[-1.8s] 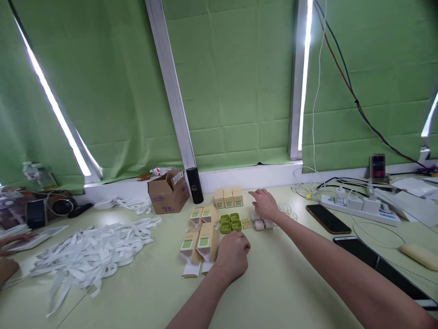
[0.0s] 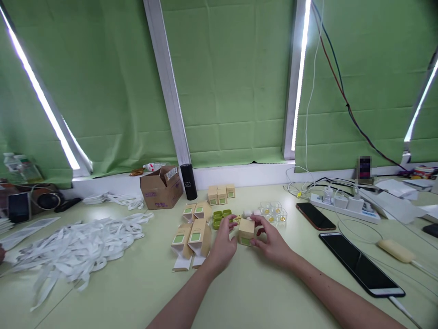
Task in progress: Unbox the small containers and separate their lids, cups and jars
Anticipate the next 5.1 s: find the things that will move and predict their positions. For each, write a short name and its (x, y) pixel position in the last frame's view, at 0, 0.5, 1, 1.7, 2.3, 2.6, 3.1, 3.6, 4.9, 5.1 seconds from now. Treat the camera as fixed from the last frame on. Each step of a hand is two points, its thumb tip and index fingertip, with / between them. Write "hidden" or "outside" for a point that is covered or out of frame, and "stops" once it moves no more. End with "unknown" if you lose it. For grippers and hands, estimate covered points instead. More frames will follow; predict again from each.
left hand: (234, 239)/(237, 219) (237, 239)/(238, 219) (232, 239)/(235, 221) (246, 240)/(237, 226) (242, 234)/(247, 227) (242, 234)/(247, 229) (243, 238)/(251, 226) (245, 240)/(252, 228) (246, 241)/(248, 223) (245, 240)/(246, 220)
right hand: (254, 239)/(250, 220) (255, 239)/(250, 220) (258, 232)/(252, 220) (258, 238)/(251, 221) (254, 238)/(254, 217) (256, 236)/(255, 218) (256, 237)/(251, 218) (256, 238)/(252, 218) (271, 220)/(262, 215) (271, 220)/(262, 214)

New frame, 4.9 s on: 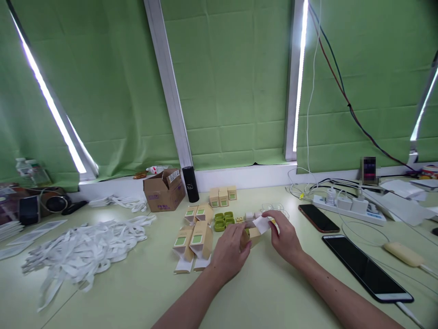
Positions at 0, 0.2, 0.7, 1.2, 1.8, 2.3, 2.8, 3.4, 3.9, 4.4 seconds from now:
small tan carton with green label: (253, 231) (252, 231) (249, 233) (247, 233) (248, 230) (247, 228) (243, 227) (246, 225) (246, 224) (233, 220)
green square lid: hidden hidden hidden hidden (250, 233) (253, 232) (258, 224) (261, 245) (257, 246) (267, 239)
clear plastic cup: hidden hidden hidden hidden hidden hidden (266, 221) hidden hidden (254, 237)
left hand: (248, 243)/(249, 225) (247, 243)/(247, 222) (246, 242)/(243, 220) (245, 242)/(243, 220) (247, 244)/(250, 221) (247, 241)/(253, 221) (240, 234)/(244, 216) (237, 235)/(245, 217) (238, 236)/(248, 219) (229, 229)/(232, 210)
right hand: (272, 222)/(263, 217) (273, 222)/(263, 216) (268, 230)/(255, 227) (257, 235)/(259, 236) (258, 232)/(255, 232) (259, 229)/(260, 235) (264, 220)/(267, 226) (257, 233)/(262, 238) (252, 236)/(255, 241) (264, 238)/(261, 243)

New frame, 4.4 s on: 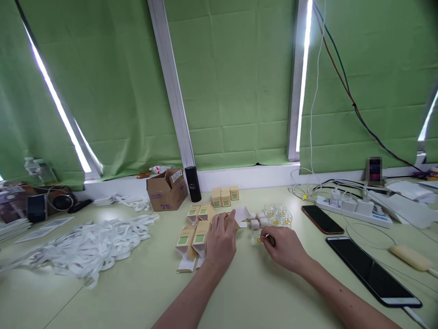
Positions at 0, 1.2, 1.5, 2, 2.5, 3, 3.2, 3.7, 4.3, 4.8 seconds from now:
small tan carton with green label: (235, 220) (237, 221) (238, 221) (237, 220) (237, 220) (237, 220) (239, 219) (243, 224) (250, 231) (253, 218)
green square lid: (270, 239) (260, 236) (258, 239) (258, 237) (259, 237) (260, 239) stops
clear plastic cup: (257, 238) (257, 247) (258, 248) (258, 249) (260, 249) stops
left hand: (232, 229)/(235, 210) (236, 229)/(235, 209) (237, 229)/(234, 209) (237, 228)/(233, 208) (237, 229)/(233, 209) (237, 228)/(233, 209) (236, 227)/(232, 209) (233, 223)/(235, 212) (241, 226)/(243, 215) (242, 228)/(239, 212)
right hand: (266, 238)/(264, 243) (261, 226)/(262, 232) (258, 231)/(260, 236) (260, 229)/(262, 235) (260, 230)/(258, 234) (261, 231)/(258, 235) (259, 234)/(257, 237) (263, 229)/(256, 225) (259, 233)/(252, 224) (260, 220)/(255, 216)

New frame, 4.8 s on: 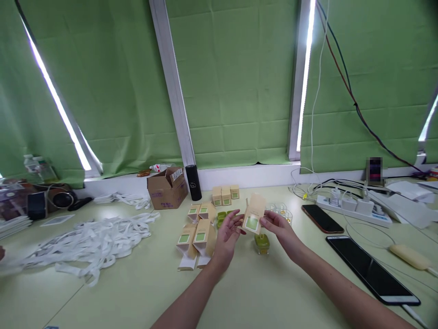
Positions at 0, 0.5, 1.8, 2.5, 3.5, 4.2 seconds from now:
small tan carton with green label: (253, 217) (240, 213) (243, 215) (244, 216) stops
right hand: (261, 219)/(256, 215) (247, 211)/(245, 209) (251, 217)/(247, 211) (251, 218)/(247, 214) (252, 213)/(251, 214) (251, 213)/(247, 220)

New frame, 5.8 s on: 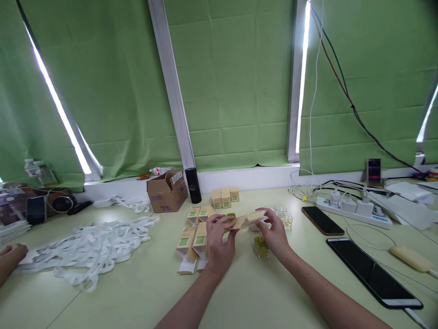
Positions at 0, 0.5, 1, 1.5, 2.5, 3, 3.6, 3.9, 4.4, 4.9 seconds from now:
small tan carton with green label: (243, 222) (234, 214) (262, 189) (265, 196) (270, 196) stops
green square lid: (261, 244) (261, 244) (261, 244) (261, 244) (261, 242) (248, 228) (249, 229) (249, 227) (247, 226) (254, 227)
clear plastic cup: (262, 253) (262, 253) (262, 253) (262, 253) (261, 251) (251, 234) (253, 233) (253, 232) (251, 233) (255, 236)
right hand: (256, 221)/(256, 213) (247, 221)/(249, 216) (272, 183)/(274, 183) (273, 196)/(275, 195) (269, 223)/(266, 214) (260, 224)/(258, 226) (259, 228)/(253, 228) (257, 232)/(256, 224) (251, 238)/(253, 224) (261, 227)/(255, 227)

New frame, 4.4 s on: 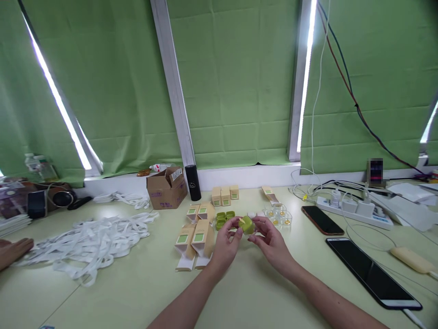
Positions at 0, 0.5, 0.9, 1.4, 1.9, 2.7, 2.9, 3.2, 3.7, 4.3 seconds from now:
green square lid: (246, 224) (253, 226) (248, 231) (247, 232) (232, 224) (232, 224) (232, 224) (233, 224) (233, 224) (241, 235)
clear plastic cup: (250, 231) (254, 234) (251, 237) (252, 236) (254, 232) (290, 228) stops
small white jar: hidden hidden hidden hidden (239, 223) (238, 224) (238, 224) (239, 224) (240, 225) (248, 237)
left hand: (244, 228)/(243, 220) (237, 223)/(240, 225) (243, 226)/(245, 228) (242, 229)/(243, 232) (229, 217)/(228, 222) (229, 216)/(228, 223) (229, 216)/(228, 223) (230, 217)/(228, 224) (233, 220)/(232, 227) (242, 227)/(239, 236)
right hand: (250, 236)/(252, 222) (260, 226)/(254, 225) (253, 233)/(250, 225) (247, 243)/(246, 227) (253, 241)/(253, 225) (301, 227)/(295, 229) (302, 231)/(296, 232) (303, 232)/(296, 231) (274, 223)/(265, 215) (253, 243)/(243, 228)

